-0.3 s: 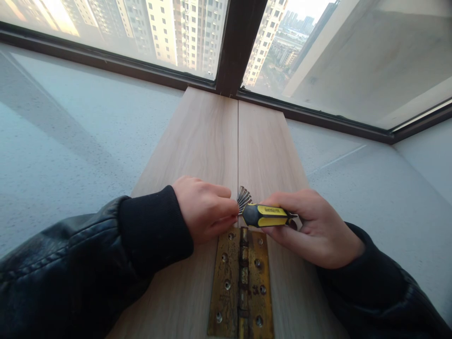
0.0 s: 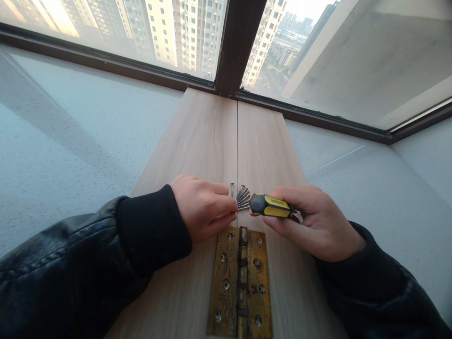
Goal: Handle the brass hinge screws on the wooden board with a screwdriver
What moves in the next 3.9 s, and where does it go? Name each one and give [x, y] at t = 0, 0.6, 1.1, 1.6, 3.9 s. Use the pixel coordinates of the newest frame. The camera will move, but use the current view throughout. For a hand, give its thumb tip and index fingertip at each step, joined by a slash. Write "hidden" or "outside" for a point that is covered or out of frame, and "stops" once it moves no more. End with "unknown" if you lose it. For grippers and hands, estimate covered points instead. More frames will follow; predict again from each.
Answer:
yellow and black screwdriver: [270, 206] [315, 175] [327, 187] [247, 152] hidden
left hand: [234, 212]/[226, 215] [208, 217]/[185, 224] [118, 283]/[131, 231] [118, 271]/[134, 230] [123, 281]/[117, 245]
right hand: [267, 213]/[268, 220] [296, 179]/[304, 181] [295, 183]/[301, 178] [246, 147]/[251, 139] [180, 174]/[185, 176]

